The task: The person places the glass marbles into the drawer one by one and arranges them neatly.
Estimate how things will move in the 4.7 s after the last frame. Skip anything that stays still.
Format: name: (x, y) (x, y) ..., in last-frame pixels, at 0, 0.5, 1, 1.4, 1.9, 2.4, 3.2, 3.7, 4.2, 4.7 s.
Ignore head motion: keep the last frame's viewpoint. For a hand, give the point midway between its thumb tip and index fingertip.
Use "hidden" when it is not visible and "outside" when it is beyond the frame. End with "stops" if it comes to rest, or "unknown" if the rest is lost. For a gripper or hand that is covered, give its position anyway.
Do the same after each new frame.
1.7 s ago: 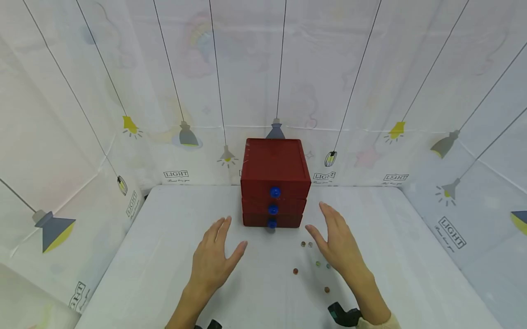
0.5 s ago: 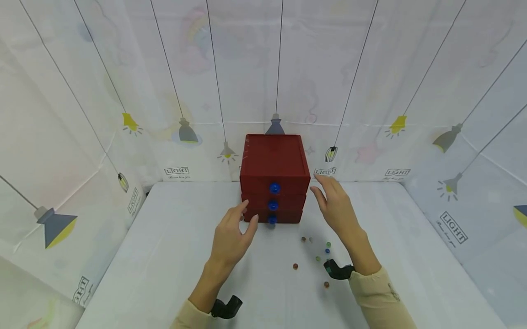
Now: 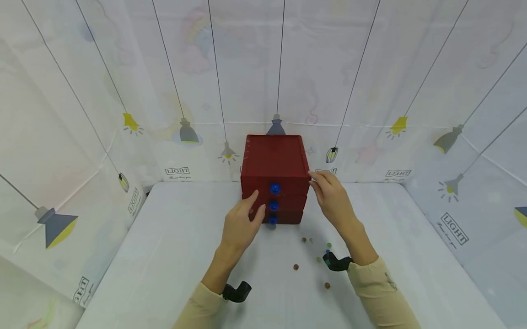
red drawer with blue knob: (275, 186) (275, 186) (275, 186) (275, 186) (275, 186) (275, 187) (276, 188) (276, 192) (277, 196) (277, 199)
left hand: (267, 199) (274, 195) (276, 193) (280, 191) (283, 189) (285, 189) (285, 191) (285, 195) (285, 199) (286, 204)

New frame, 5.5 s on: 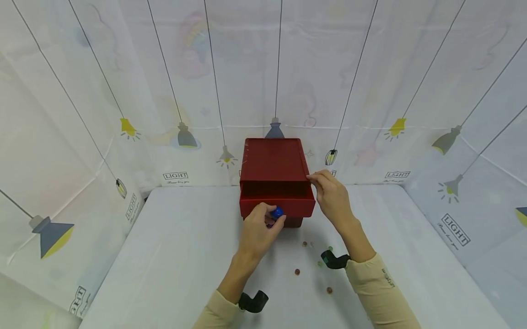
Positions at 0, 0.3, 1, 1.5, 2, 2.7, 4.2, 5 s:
left hand: (287, 213) (287, 214) (288, 217) (287, 218) (281, 218) (253, 188) (250, 178) (252, 177)

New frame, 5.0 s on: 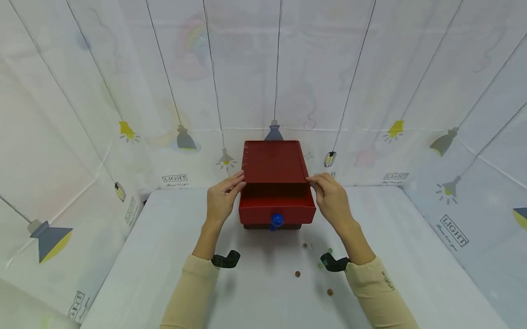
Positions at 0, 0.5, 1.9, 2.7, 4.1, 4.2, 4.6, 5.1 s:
right hand: (314, 180) (314, 180) (317, 181) (328, 205) (320, 237) (319, 238) (318, 244) (317, 245)

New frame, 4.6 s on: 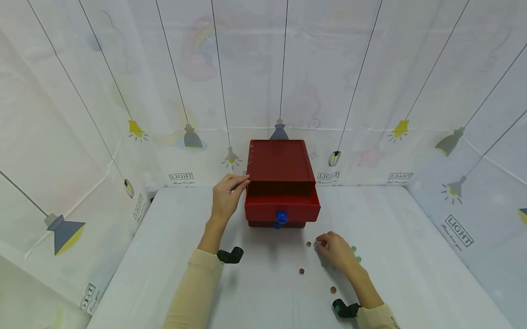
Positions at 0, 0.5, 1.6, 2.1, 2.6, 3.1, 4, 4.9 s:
clear whitish glass marble: (316, 244) (316, 244) (323, 234) (327, 228) (333, 219) (333, 209) (319, 194) (296, 187)
right hand: (322, 242) (320, 244) (327, 233) (332, 229) (338, 219) (338, 210) (325, 193) (303, 190)

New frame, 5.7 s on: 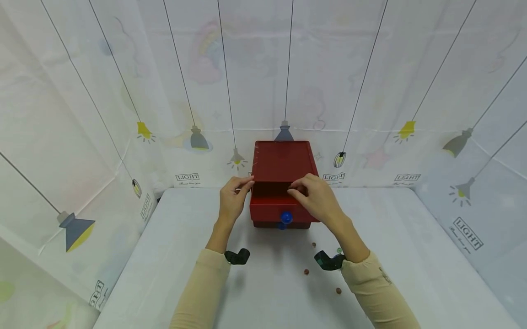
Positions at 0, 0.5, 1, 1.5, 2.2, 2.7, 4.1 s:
right hand: (296, 190) (296, 191) (301, 190) (304, 191) (311, 200) (314, 212) (314, 239)

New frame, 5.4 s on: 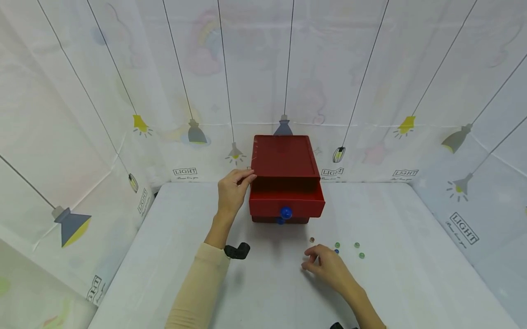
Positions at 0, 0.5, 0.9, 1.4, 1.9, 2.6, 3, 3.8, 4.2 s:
reddish-brown glass marble: (304, 266) (305, 265) (304, 266) (305, 265) (305, 262) (304, 256) (304, 253) (305, 242) (306, 233)
right hand: (309, 258) (309, 262) (309, 265) (309, 263) (309, 261) (308, 256) (308, 253) (309, 242) (310, 235)

